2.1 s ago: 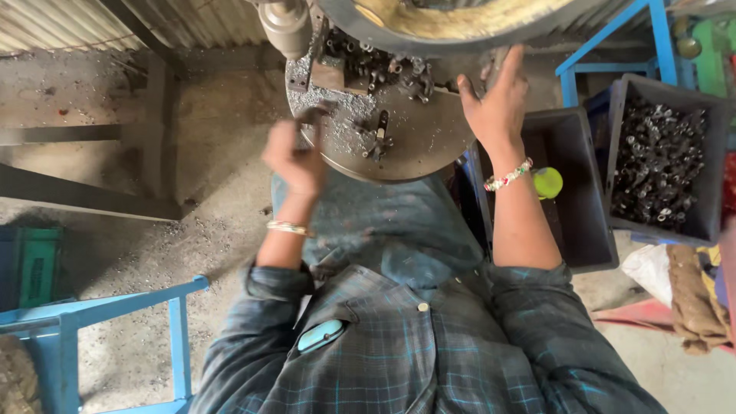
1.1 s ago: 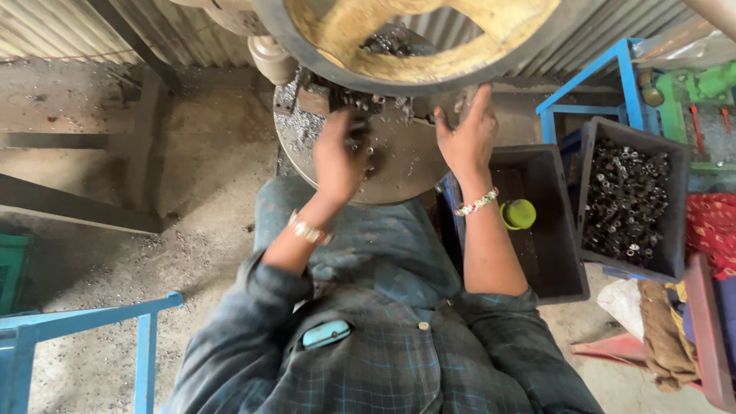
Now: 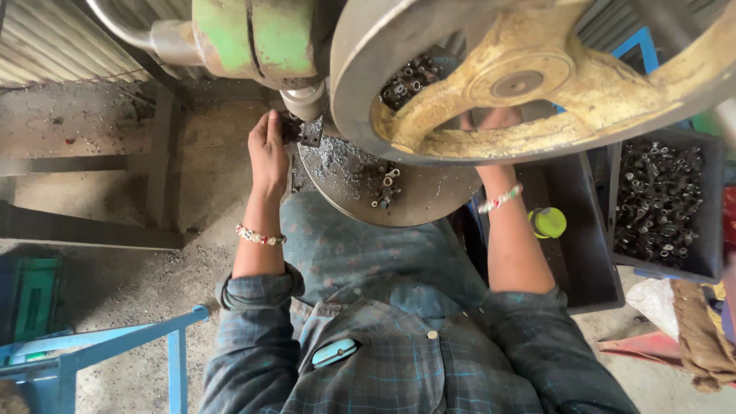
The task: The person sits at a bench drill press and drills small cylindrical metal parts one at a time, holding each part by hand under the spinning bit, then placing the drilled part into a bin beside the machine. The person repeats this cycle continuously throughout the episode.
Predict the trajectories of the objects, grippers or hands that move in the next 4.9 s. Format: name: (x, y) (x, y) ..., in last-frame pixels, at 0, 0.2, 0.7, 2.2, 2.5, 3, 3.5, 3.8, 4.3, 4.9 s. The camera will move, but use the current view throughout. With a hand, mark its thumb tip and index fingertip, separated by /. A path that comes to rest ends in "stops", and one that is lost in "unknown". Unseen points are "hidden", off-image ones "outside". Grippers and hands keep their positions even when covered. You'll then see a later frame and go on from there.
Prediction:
drill press feed lever: (506, 106) (594, 67) (594, 117) (509, 100) (537, 115) (586, 142) (499, 117) (493, 113) (472, 71) (489, 70)
small dark metal part: (290, 127) (287, 120) (285, 121) (289, 120) (294, 131) (295, 128) (334, 181) (363, 183) hidden hidden
left hand: (280, 111)/(292, 111) (284, 109)/(287, 109) (291, 99)/(293, 100) (282, 107)/(281, 123) (291, 106)/(296, 117) (296, 89)/(302, 102) (336, 181)/(330, 181) (376, 185)/(364, 174) (429, 128)/(444, 105) (277, 154)/(283, 143)
right hand: (457, 105)/(485, 78) (458, 68)/(477, 41) (447, 34)/outside (465, 131)/(508, 103) (451, 100)/(506, 65) (462, 31)/outside (463, 113)/(486, 99) (464, 111)/(500, 84) (452, 113)/(494, 78) (463, 107)/(491, 91)

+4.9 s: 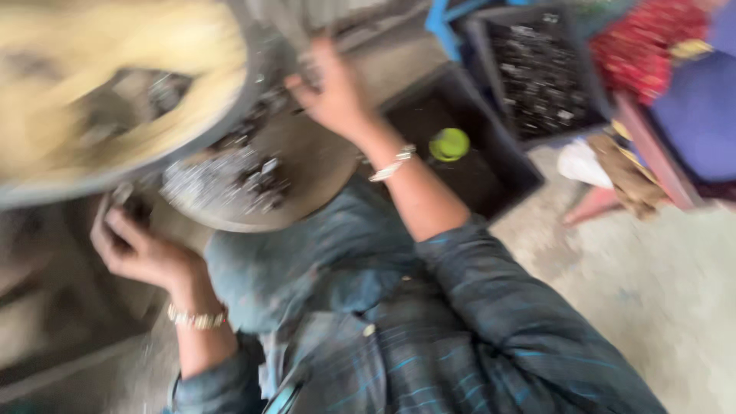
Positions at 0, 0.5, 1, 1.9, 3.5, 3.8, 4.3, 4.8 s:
drill press feed lever: (293, 34) (317, 13) outside hidden hidden (332, 12) (335, 64) (329, 41)
small dark metal part: (130, 205) (130, 173) hidden hidden (128, 162) (33, 220) (222, 178) hidden
left hand: (112, 210)/(116, 196) (106, 168)/(120, 171) (102, 151)/(75, 138) (48, 190)/(48, 177) (114, 128)/(131, 133) (22, 225)/(50, 217) (231, 176)/(216, 173) (246, 118)/(241, 111)
right hand: (289, 79)/(308, 53) (314, 76)/(310, 60) (284, 78)/(303, 44) (289, 77)/(308, 37) unknown

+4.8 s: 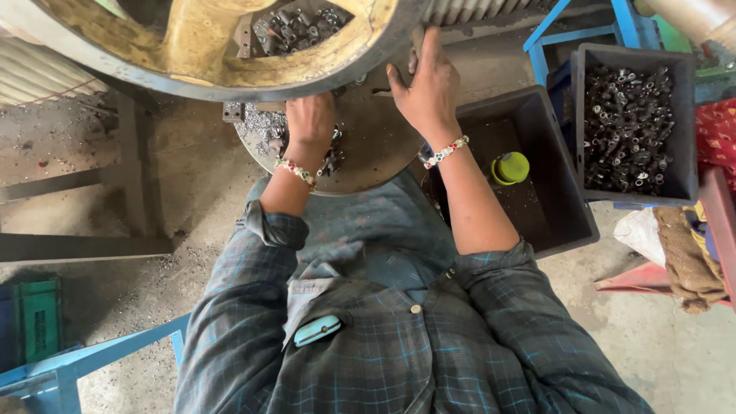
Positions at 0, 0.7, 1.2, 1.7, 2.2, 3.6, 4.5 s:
drill press feed lever: (419, 40) (422, 6) (430, 13) (529, 110) (424, 25) (569, 66) (411, 32)
small dark metal part: hidden (191, 108) (201, 106) (203, 92) (185, 111) (207, 107) hidden
left hand: (320, 91)/(318, 83) (182, 107)/(175, 121) (198, 98)/(190, 105) (202, 81)/(201, 80) (166, 95)/(171, 102) (178, 58)/(190, 79) (353, 99)/(340, 88)
right hand: (391, 68)/(424, 33) (398, 73)/(421, 53) (400, 74)/(411, 57) (380, 14)/outside (385, 70)/(423, 34) (372, 27)/outside (387, 71)/(426, 33)

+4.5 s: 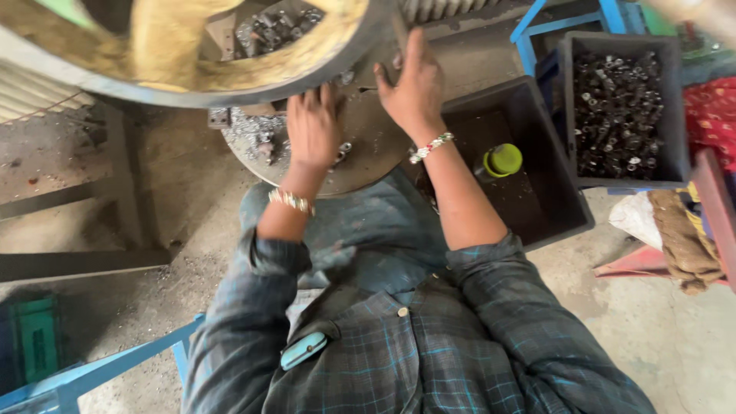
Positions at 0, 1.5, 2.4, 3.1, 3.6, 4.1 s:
drill press feed lever: (399, 25) (420, 8) (540, 50) (419, 3) hidden hidden
left hand: (343, 97)/(330, 86) (204, 103)/(187, 93) (184, 97)/(182, 91) (181, 96)/(183, 111) (196, 87)/(197, 94) (181, 82)/(187, 88)
right hand: (377, 67)/(414, 25) (394, 72)/(406, 52) outside (392, 79)/(410, 56) (371, 50)/(400, 11) unknown

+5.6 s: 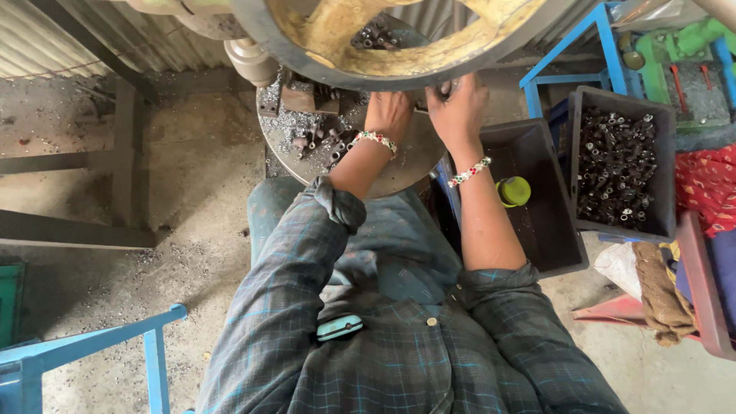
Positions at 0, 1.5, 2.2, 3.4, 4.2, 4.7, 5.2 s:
drill press feed lever: (459, 21) (476, 13) (596, 76) (474, 20) (543, 77) (466, 12) (451, 79)
small dark metal part: hidden (252, 86) (250, 88) (249, 94) (251, 88) (314, 138) hidden
left hand: (409, 101)/(406, 76) (246, 79)/(248, 69) (245, 79)/(245, 75) (243, 78)/(245, 95) (246, 59)/(246, 56) (327, 154)/(324, 138) (418, 95)/outside
right hand: (428, 84)/(447, 70) (430, 71)/(447, 55) (407, 25)/outside (429, 90)/(460, 74) outside (422, 82)/(442, 65) (434, 70)/(453, 60)

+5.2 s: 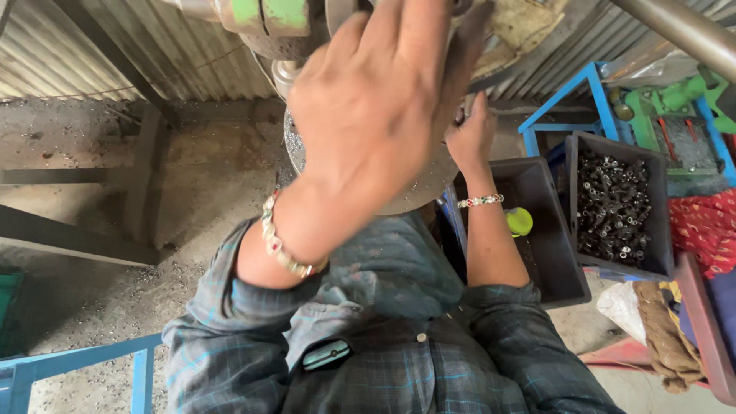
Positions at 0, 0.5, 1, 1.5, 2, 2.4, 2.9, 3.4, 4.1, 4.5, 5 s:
drill press feed lever: (462, 113) (472, 39) (470, 39) (472, 37) (486, 43) (485, 43) (485, 46) (545, 95) (487, 52) (484, 54) (567, 93)
small dark metal part: hidden hidden hidden (392, 109) (272, 122) (286, 120) (291, 114) (282, 104) (278, 114) (286, 113) (287, 111)
left hand: (460, 84)/outside (470, 266)/(466, 236) (407, 154)/(406, 144) (403, 124)/(401, 115) (273, 125)/(266, 116) (280, 106)/(279, 104) (286, 95)/(289, 99) (281, 90)/(285, 92) (260, 98)/(267, 112) (275, 98)/(282, 111) (288, 92)/(293, 105)
right hand: (447, 104)/(465, 97) (438, 109)/(460, 88) (431, 99)/(459, 71) (436, 101)/(464, 75) (445, 103)/(465, 84) (442, 102)/(463, 79) (440, 102)/(458, 87) (427, 26)/outside (442, 107)/(468, 102) (442, 105)/(463, 100) (429, 44)/(446, 21)

